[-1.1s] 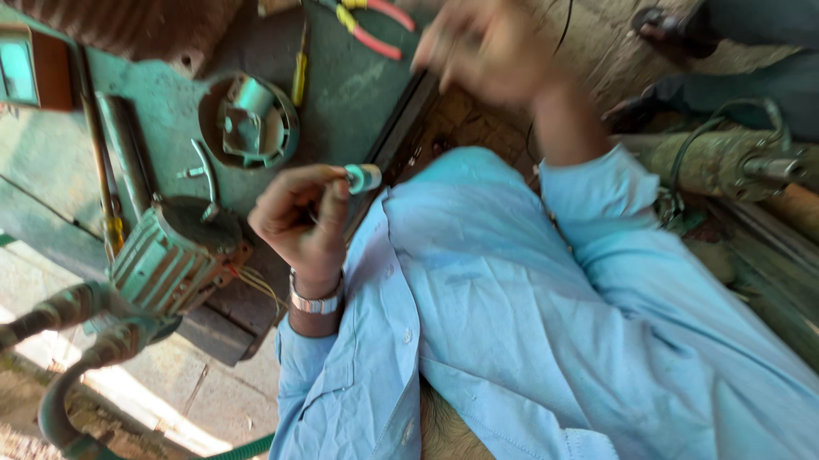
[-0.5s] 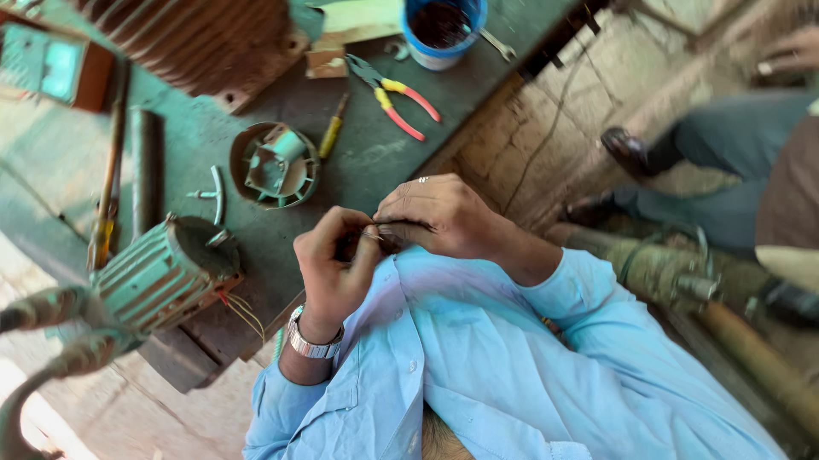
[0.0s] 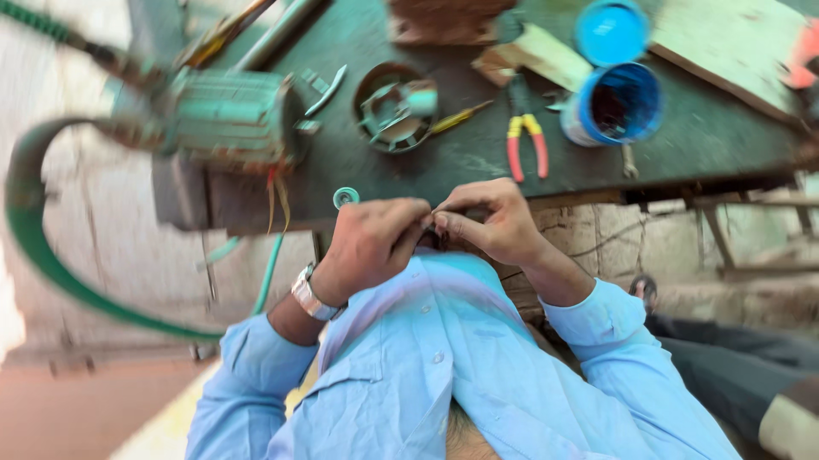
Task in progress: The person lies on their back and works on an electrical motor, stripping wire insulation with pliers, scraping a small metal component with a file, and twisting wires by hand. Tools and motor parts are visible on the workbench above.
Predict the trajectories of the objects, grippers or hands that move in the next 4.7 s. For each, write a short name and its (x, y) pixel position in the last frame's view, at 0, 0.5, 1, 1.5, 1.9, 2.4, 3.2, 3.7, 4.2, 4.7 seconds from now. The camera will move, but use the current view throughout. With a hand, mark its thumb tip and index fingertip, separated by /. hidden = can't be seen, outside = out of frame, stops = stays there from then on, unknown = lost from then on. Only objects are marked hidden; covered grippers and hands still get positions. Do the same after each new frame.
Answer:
small white cylindrical capacitor: (346, 199) hidden hidden hidden hidden hidden (227, 195) (189, 180) (88, 176) (23, 173)
yellow motor lead wire: (270, 204) (270, 204) (270, 204) (270, 204) (270, 204) (270, 204) (270, 204) (270, 204) (270, 204) (243, 185)
yellow motor lead wire: (284, 202) (284, 202) (284, 202) (284, 202) (284, 202) (284, 202) (284, 202) (284, 202) (284, 202) (267, 160)
left hand: (426, 224)/(427, 218) (305, 234)/(310, 240) (266, 235)/(265, 227) (286, 206)/(294, 191) (299, 188)/(299, 189) (300, 192)/(295, 189) (313, 205)/(319, 199) (280, 210)/(271, 210) (186, 216)/(165, 237) (205, 186)/(204, 165)
right hand: (443, 219)/(439, 220) (368, 187)/(369, 202) (276, 234)/(287, 232) (339, 193)/(339, 196) (334, 192)/(340, 181) (353, 167)/(355, 174) (344, 198)/(345, 203) (343, 189)/(339, 203) (283, 182)/(282, 184) (290, 159)/(293, 176)

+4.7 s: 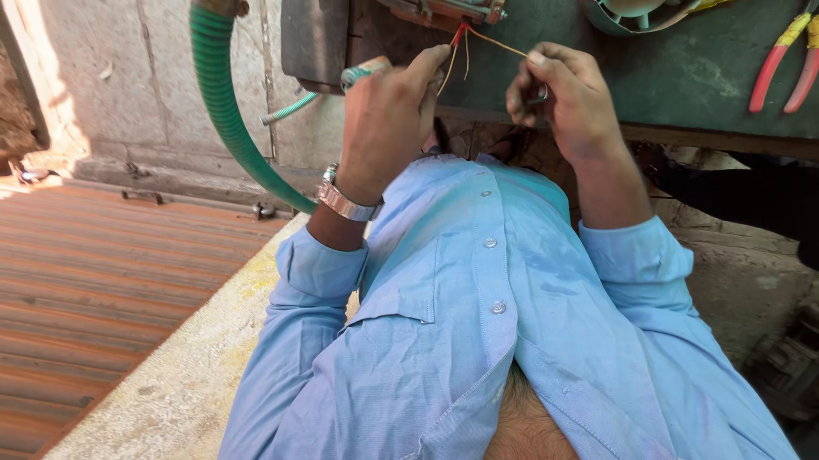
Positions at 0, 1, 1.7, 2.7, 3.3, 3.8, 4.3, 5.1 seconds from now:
small white cylindrical capacitor: (365, 73) hidden (624, 81) (667, 55) stops
pliers with red and yellow handles: (793, 45) (793, 45) (793, 45) (793, 45) (795, 69) (710, 106) (695, 43) (718, 71)
yellow motor lead wire: (448, 70) (544, 35) (478, 51) (484, 68) (539, 54) (565, 51) (563, 50) (560, 32)
yellow motor lead wire: (502, 45) (565, 86) stops
left hand: (440, 78)/(449, 46) (539, 138)/(520, 99) (469, 70)/(459, 46) (499, 92)/(506, 84) (552, 59)/(554, 49) (576, 54)/(586, 47) (571, 51)/(572, 46) (570, 34)/(567, 32)
right hand: (538, 52)/(531, 78) (521, 167)/(532, 85) (586, 70)/(614, 43) (632, 77)/(643, 66) outside/(815, 48) (656, 110)/(652, 67) (704, 34)/outside (664, 70)/(678, 29)

